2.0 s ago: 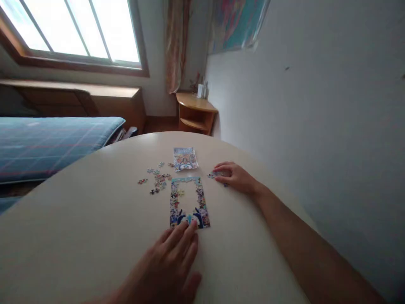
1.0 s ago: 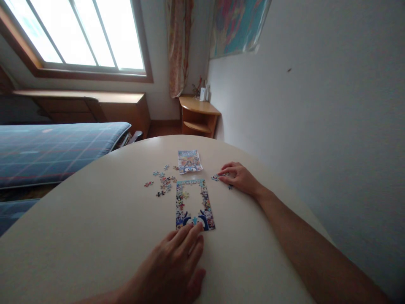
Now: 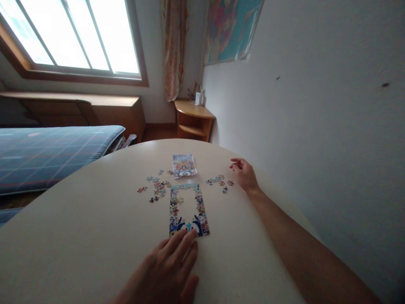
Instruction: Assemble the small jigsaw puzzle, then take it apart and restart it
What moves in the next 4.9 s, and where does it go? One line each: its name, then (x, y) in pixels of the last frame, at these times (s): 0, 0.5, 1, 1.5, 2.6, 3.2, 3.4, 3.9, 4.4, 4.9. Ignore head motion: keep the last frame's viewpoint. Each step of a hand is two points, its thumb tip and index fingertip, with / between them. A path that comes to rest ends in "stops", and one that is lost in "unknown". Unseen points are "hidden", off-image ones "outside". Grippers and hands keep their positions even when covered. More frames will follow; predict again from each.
dark blue jigsaw piece: (225, 191) (225, 191) (223, 188) (217, 192) (217, 198) (201, 205) (194, 211) stops
right hand: (233, 165)/(230, 160) (224, 178)/(224, 178) (225, 193)/(223, 190) (216, 198)/(209, 193) (221, 203)/(222, 201) (203, 206)/(204, 208) (195, 210)/(193, 211) (195, 214)/(193, 215) stops

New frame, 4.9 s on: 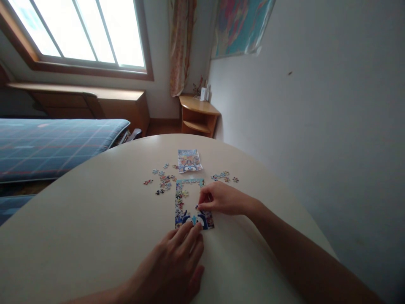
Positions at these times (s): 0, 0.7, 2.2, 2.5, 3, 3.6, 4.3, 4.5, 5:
dark blue jigsaw piece: hidden hidden hidden (162, 192) (167, 189) (168, 190) (185, 199) (188, 205) (188, 208)
left hand: (204, 266)/(204, 241) (200, 263)/(204, 240) (168, 188)/(169, 184) (168, 188)/(169, 187) (168, 189)/(170, 185) (167, 189)/(168, 189) (181, 195)/(184, 197) (187, 201)/(189, 203) (188, 204)/(190, 206)
right hand: (199, 209)/(200, 208) (195, 208)/(200, 203) (206, 182)/(204, 183) (206, 183)/(204, 183) (206, 182)/(204, 183) (206, 182)/(205, 183) (199, 191)/(196, 190) (195, 201)/(191, 194) (195, 202)/(191, 196)

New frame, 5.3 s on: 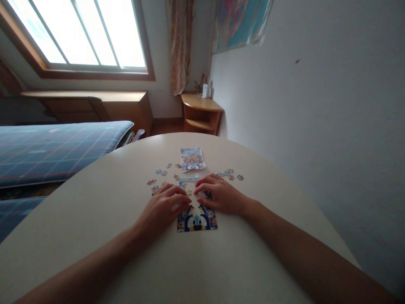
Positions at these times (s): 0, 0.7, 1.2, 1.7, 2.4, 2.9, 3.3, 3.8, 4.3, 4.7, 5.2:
left hand: (187, 201)/(189, 203) (182, 201)/(184, 189) (149, 175)/(152, 169) (158, 180)/(165, 174) (153, 175)/(159, 172) (147, 174)/(152, 169) (143, 176)/(147, 170) stops
right hand: (198, 201)/(195, 196) (201, 193)/(196, 187) (197, 206)/(194, 184) (222, 168)/(222, 159) (220, 171)/(218, 166) (232, 162)/(226, 161) (243, 163)/(237, 159) (243, 163)/(236, 160) (241, 162)/(234, 160) (223, 178)/(219, 176) (218, 180)/(217, 179)

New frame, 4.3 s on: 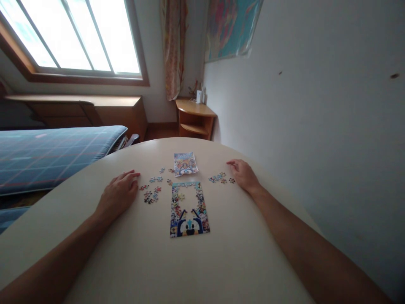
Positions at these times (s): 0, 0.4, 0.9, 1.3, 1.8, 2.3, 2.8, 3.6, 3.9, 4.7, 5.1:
blue and white jigsaw piece: (212, 179) (212, 179) (211, 181) (210, 186) (200, 190) (191, 203) (187, 210) (189, 212) (188, 208) (187, 208) (189, 205)
right hand: (232, 165)/(226, 164) (215, 181)/(211, 179) (210, 184)/(210, 182) (209, 188)/(210, 186) (199, 192)/(198, 189) (189, 205)/(190, 204) (185, 209)/(186, 210) (188, 215)/(189, 212) (190, 204)/(184, 208) (190, 204)/(181, 209) (192, 202)/(187, 203)

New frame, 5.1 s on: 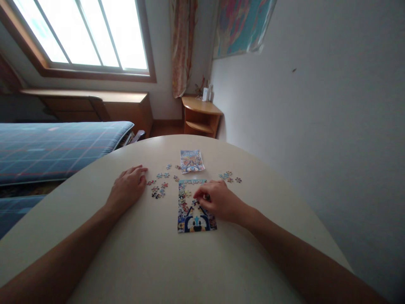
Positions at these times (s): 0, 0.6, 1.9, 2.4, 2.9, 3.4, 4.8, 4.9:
blue and white jigsaw piece: (196, 202) (194, 203) (195, 201) (195, 201) (196, 211) stops
right hand: (199, 199)/(194, 200) (196, 203)/(195, 205) (196, 201)/(198, 201) (198, 202)/(198, 200) (200, 212)/(195, 215) (200, 211)/(195, 215) (227, 170)/(224, 170) (230, 169)/(227, 168)

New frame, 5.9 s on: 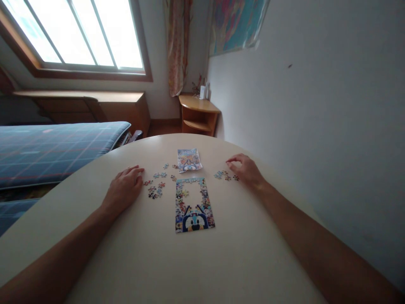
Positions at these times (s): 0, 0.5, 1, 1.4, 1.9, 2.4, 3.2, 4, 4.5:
left hand: (140, 176)/(144, 171) (145, 174)/(149, 167) (179, 229)/(190, 224) (178, 229)/(191, 224) (178, 232)/(190, 226) stops
right hand: (228, 163)/(226, 163) (194, 217)/(193, 213) (195, 216)/(191, 213) (195, 216)/(192, 213) (195, 217)/(190, 213) (197, 211)/(193, 209) (194, 217)/(195, 215) (196, 209)/(194, 210) (195, 213)/(195, 213)

